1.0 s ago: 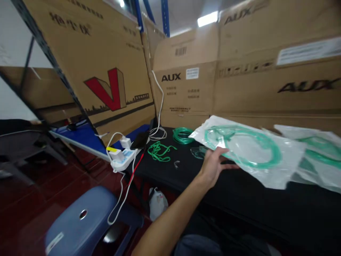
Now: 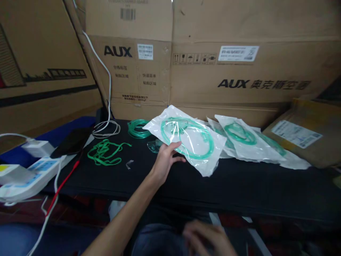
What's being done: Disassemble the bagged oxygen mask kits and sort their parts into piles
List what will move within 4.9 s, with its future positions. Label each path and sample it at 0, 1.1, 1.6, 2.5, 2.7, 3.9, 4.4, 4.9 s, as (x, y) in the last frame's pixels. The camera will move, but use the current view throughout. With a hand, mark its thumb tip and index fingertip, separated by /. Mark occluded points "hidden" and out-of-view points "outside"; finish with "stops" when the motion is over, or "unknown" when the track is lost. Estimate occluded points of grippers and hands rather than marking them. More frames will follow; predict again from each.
white and clear mask pouch: (186, 138) (195, 146) (183, 136) (179, 129) (178, 129) hidden (181, 129) (181, 129)
coiled green oxygen tubing: (188, 139) (197, 146) (204, 159) (253, 174) (253, 175) (254, 178) (235, 187) (212, 186)
clear oxygen mask: (177, 128) (191, 131) (195, 141) (241, 161) (242, 161) (243, 166) (217, 178) (196, 179)
left hand: (183, 144)/(181, 143) (183, 136)/(185, 144) (166, 126)/(171, 132) (180, 129)/(172, 135) (180, 133)/(180, 127) unknown

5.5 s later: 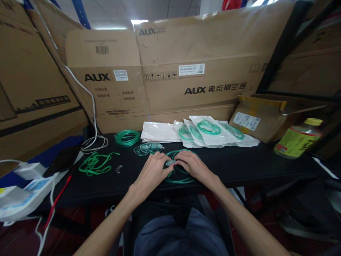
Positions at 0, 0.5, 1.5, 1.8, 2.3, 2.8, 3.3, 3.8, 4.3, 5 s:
coiled green oxygen tubing: (178, 167) (179, 168) (185, 168) (187, 169) (186, 169) (183, 167) (183, 169) (181, 172) stops
clear oxygen mask: (168, 164) (165, 165) (136, 169) stops
left hand: (173, 165)/(172, 164) (168, 165)/(167, 163) (175, 165)/(179, 161) (179, 161)/(181, 158) (175, 158)/(175, 158) (173, 166)/(176, 169) (178, 175)/(178, 175) (179, 177)/(186, 175) (181, 191)/(187, 176) (170, 178)/(168, 166)
right hand: (175, 162)/(173, 164) (175, 162)/(174, 165) (196, 153)/(193, 151) (202, 156)/(200, 157) (198, 155)/(197, 156) (206, 174)/(197, 173) (192, 182)/(191, 181) (184, 179)/(187, 174) (184, 181)/(184, 184) (196, 192)/(183, 184)

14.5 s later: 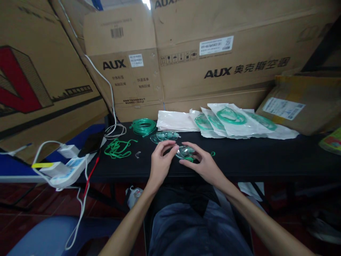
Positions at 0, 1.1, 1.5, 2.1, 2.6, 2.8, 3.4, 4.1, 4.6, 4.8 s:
clear oxygen mask: (185, 152) (196, 150) (195, 150) (196, 154) (201, 154) (202, 155) (197, 158) (199, 156) (202, 155) (201, 154)
green elastic strap: (198, 156) (192, 159) (190, 160) (184, 162) (188, 159) (180, 151) (183, 158) (182, 156) (172, 152) (154, 138)
left hand: (177, 147)/(174, 144) (190, 161)/(191, 164) (188, 158)/(188, 162) (190, 163)/(187, 168) (184, 156)/(184, 159) (173, 147)/(174, 150) (188, 158)/(186, 156) (175, 149)/(176, 152) (165, 144)/(166, 148) (150, 133)/(152, 136)
right hand: (180, 162)/(182, 144) (187, 155)/(186, 147) (190, 152)/(189, 145) (186, 158)/(188, 151) (193, 157)/(190, 148) (196, 153)/(193, 146) (192, 160)/(189, 152) (192, 156)/(191, 151) (197, 148)/(196, 146) (196, 149)/(194, 147)

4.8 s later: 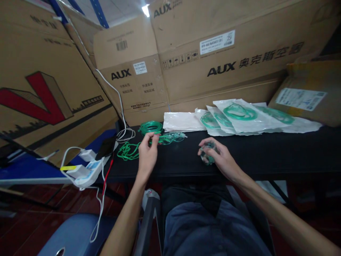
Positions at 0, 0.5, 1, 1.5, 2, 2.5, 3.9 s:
clear oxygen mask: (208, 153) (208, 154) (205, 152) (195, 154) (194, 155) (195, 156) (198, 153)
green elastic strap: (161, 139) (132, 147) (130, 152) stops
left hand: (158, 135)/(160, 137) (131, 146)/(130, 147) (164, 143)/(166, 146) (189, 151)/(194, 156) (188, 154)/(191, 153) (189, 155)/(191, 151) (193, 155)/(191, 155)
right hand: (203, 148)/(201, 146) (202, 150)/(199, 147) (193, 159)/(195, 145) (191, 158)/(191, 149) (193, 155)/(191, 149) (193, 156)/(191, 151) (195, 153)/(193, 149)

